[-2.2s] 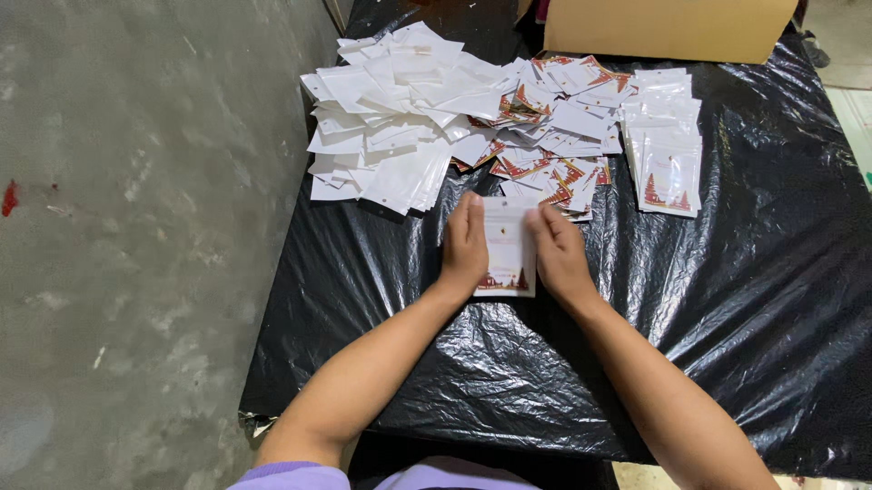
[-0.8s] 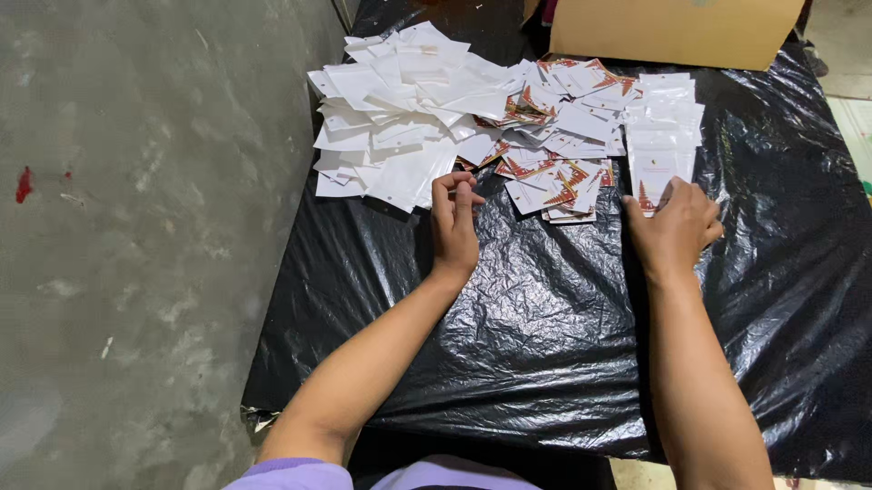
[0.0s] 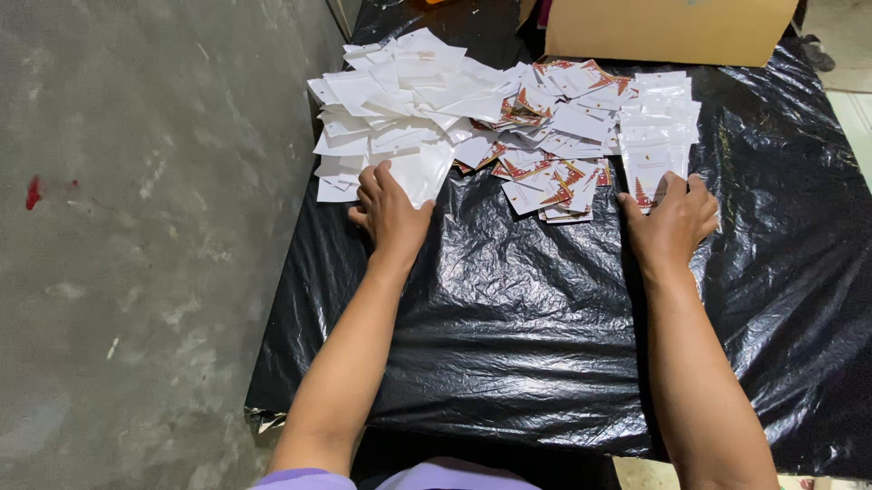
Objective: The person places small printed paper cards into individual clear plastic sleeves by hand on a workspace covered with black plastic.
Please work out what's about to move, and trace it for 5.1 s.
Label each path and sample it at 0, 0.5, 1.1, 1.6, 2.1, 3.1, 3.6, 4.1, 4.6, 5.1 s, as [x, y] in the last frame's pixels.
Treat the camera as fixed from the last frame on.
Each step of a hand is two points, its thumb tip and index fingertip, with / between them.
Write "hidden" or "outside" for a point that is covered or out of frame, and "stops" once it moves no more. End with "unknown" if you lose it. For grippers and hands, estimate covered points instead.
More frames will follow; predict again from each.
clear plastic sleeve with white back: [414, 173] [415, 172] [419, 160] [499, 226] [508, 221] [501, 224] [517, 238] [509, 237] [498, 229] [499, 238]
left hand: [431, 206]/[389, 167] [425, 201]/[390, 160] [436, 180]/[417, 159] [531, 240]/[519, 200] [553, 249]/[481, 165] [512, 254]/[496, 169] [512, 269]/[531, 197] [518, 260]/[530, 200] [517, 251]/[524, 202] [520, 260]/[530, 221]
right hand: [624, 196]/[668, 181] [640, 184]/[672, 163] [631, 186]/[644, 167] [524, 233]/[516, 220] [527, 229]/[533, 226] [527, 223]/[518, 216] [502, 259]/[505, 253] [537, 220]/[521, 235] [518, 243]/[521, 239] [528, 270]/[508, 246]

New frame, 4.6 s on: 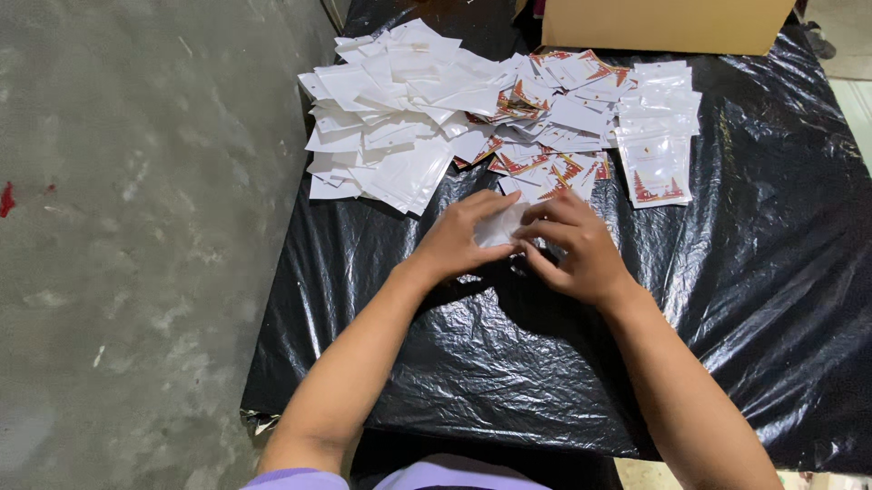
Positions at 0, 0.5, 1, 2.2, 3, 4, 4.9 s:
white card with red tree print: [527, 184] [527, 184] [527, 184] [576, 197] [548, 207] [526, 202] [504, 212]
left hand: [514, 251]/[521, 200] [517, 259]/[528, 219] [504, 239]/[505, 192] [505, 245]/[505, 195] [506, 243]/[504, 191] [505, 243]/[503, 180] [511, 245]/[507, 179]
right hand: [516, 244]/[518, 239] [526, 270]/[505, 245] [545, 224]/[539, 184] [596, 205]/[602, 186] [549, 227]/[555, 188] [560, 197]/[566, 181] [549, 198]/[539, 199]

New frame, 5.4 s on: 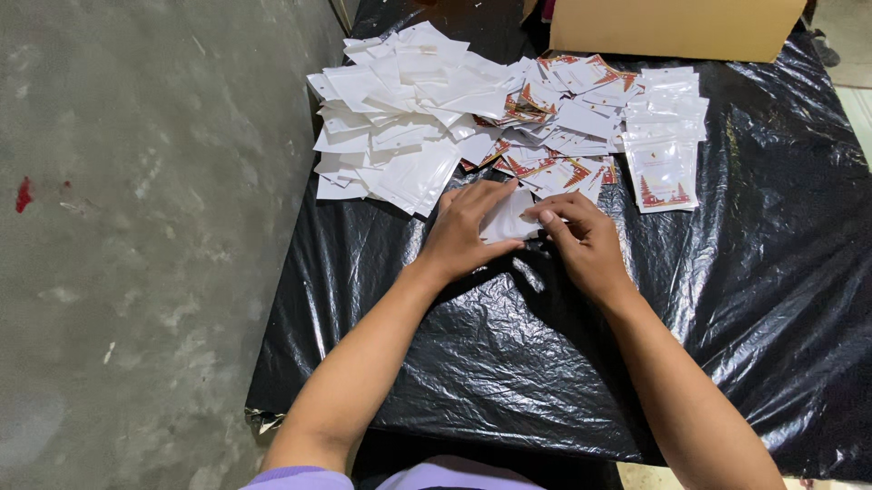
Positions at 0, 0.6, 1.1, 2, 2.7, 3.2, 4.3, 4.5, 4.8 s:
clear plastic sleeve with white back: [500, 220] [503, 224] [507, 226] [518, 242] [528, 250] [528, 251] [503, 210] [612, 156] [670, 173]
white card with red tree print: [505, 220] [506, 224] [507, 228] [515, 252] [528, 261] [528, 261] [506, 220] [612, 165] [669, 182]
left hand: [519, 248]/[518, 184] [518, 251]/[521, 189] [519, 255]/[525, 193] [527, 214]/[516, 213] [527, 218]/[513, 225] [526, 217]/[512, 225] [452, 190]/[439, 163] [445, 191]/[427, 159] [445, 192]/[434, 159]
right hand: [543, 210]/[530, 210] [540, 213]/[525, 213] [533, 220]/[520, 226] [530, 222]/[545, 193] [537, 211]/[534, 222] [536, 209]/[534, 222] [527, 237]/[524, 216] [634, 194]/[625, 164] [691, 202]/[686, 170]

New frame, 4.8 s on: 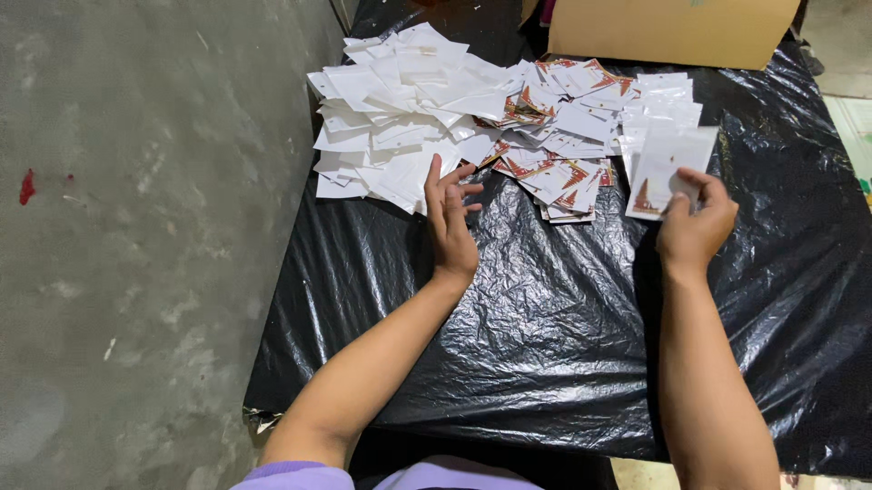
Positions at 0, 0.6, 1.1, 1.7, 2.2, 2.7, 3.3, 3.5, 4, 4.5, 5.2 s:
clear plastic sleeve with white back: [413, 173] [413, 173] [423, 173] [426, 166] [437, 165] [462, 163] [511, 184] [513, 218] [513, 230] stops
left hand: [448, 191]/[437, 158] [458, 179]/[462, 165] [451, 203]/[419, 172] [436, 191]/[429, 188] [438, 189]/[439, 179] [433, 167]/[420, 159] [500, 214]/[464, 165] [549, 270]/[547, 188] [532, 276]/[537, 203] [535, 273]/[539, 199] [530, 261]/[535, 192]
right hand: [687, 204]/[682, 172] [664, 202]/[655, 192] [664, 212]/[654, 190] [660, 209]/[654, 191] [659, 205]/[660, 185] [631, 194]/[641, 169] [544, 215]/[539, 220] [553, 216]/[549, 225] [551, 224]/[549, 233] [549, 226]/[546, 228] [543, 216]/[535, 226]

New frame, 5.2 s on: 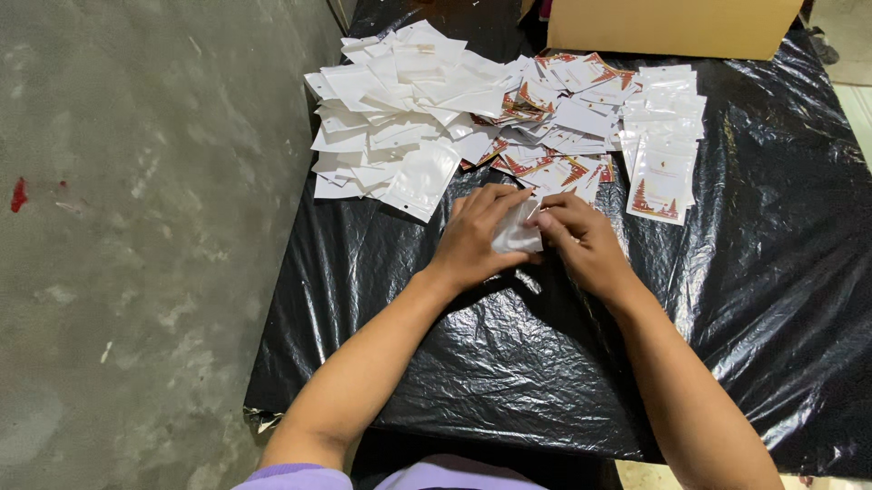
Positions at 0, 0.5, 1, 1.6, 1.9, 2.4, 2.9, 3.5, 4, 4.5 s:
clear plastic sleeve with white back: [511, 229] [513, 231] [507, 228] [504, 222] [503, 221] [502, 224] [499, 218] [495, 213] [493, 223] [490, 216]
white card with red tree print: [550, 177] [550, 177] [550, 177] [559, 187] [572, 188] [572, 195] [576, 189] [554, 204] [530, 221] [526, 207]
left hand: [527, 260]/[530, 191] [532, 251]/[531, 202] [518, 242]/[529, 200] [527, 245]/[521, 197] [526, 245]/[521, 196] [527, 246]/[522, 196] [525, 242]/[519, 190] [520, 241]/[509, 181] [526, 252]/[523, 196] [524, 243]/[514, 179]
right hand: [539, 215]/[531, 226] [518, 252]/[521, 248] [530, 228]/[520, 225] [549, 224]/[553, 191] [560, 225]/[564, 213] [558, 223]/[594, 185] [578, 208]/[600, 179] [561, 220]/[563, 189] [536, 240]/[541, 194] [557, 205]/[557, 201]

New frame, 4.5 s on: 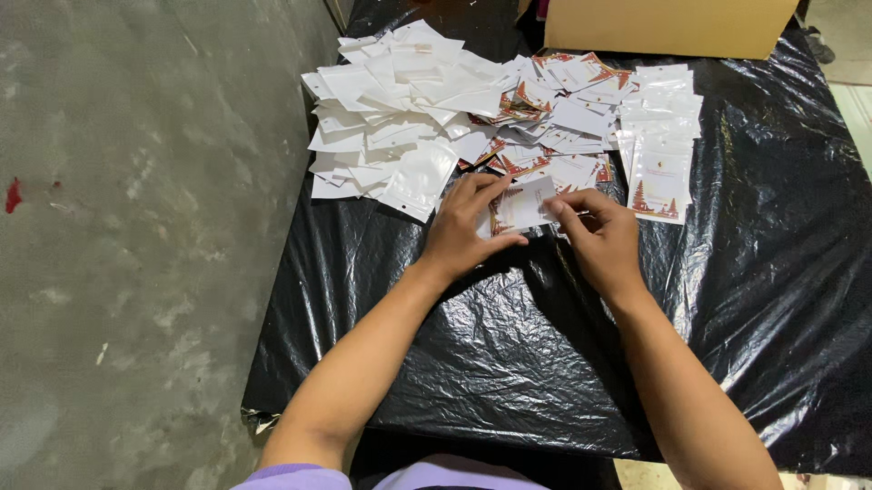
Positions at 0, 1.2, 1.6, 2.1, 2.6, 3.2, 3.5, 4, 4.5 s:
clear plastic sleeve with white back: [488, 215] [502, 221] [504, 224] [514, 232] [521, 245] [521, 245] [522, 246] [501, 226] [598, 147]
white card with red tree print: [523, 206] [507, 221] [506, 224] [510, 240] [521, 254] [521, 255] [522, 255] [502, 235] [597, 158]
left hand: [522, 242]/[512, 178] [526, 247]/[522, 184] [529, 249]/[523, 188] [529, 242]/[513, 171] [518, 207]/[516, 215] [521, 208]/[518, 218] [509, 208]/[514, 226] [475, 195]/[498, 214] [452, 189]/[426, 154]
right hand: [555, 204]/[554, 200] [536, 212]/[515, 210] [531, 215]/[512, 214] [530, 222]/[546, 184] [533, 202]/[525, 207] [529, 209]/[524, 217] [548, 210]/[532, 223] [513, 229]/[517, 212] [608, 188]/[616, 156]

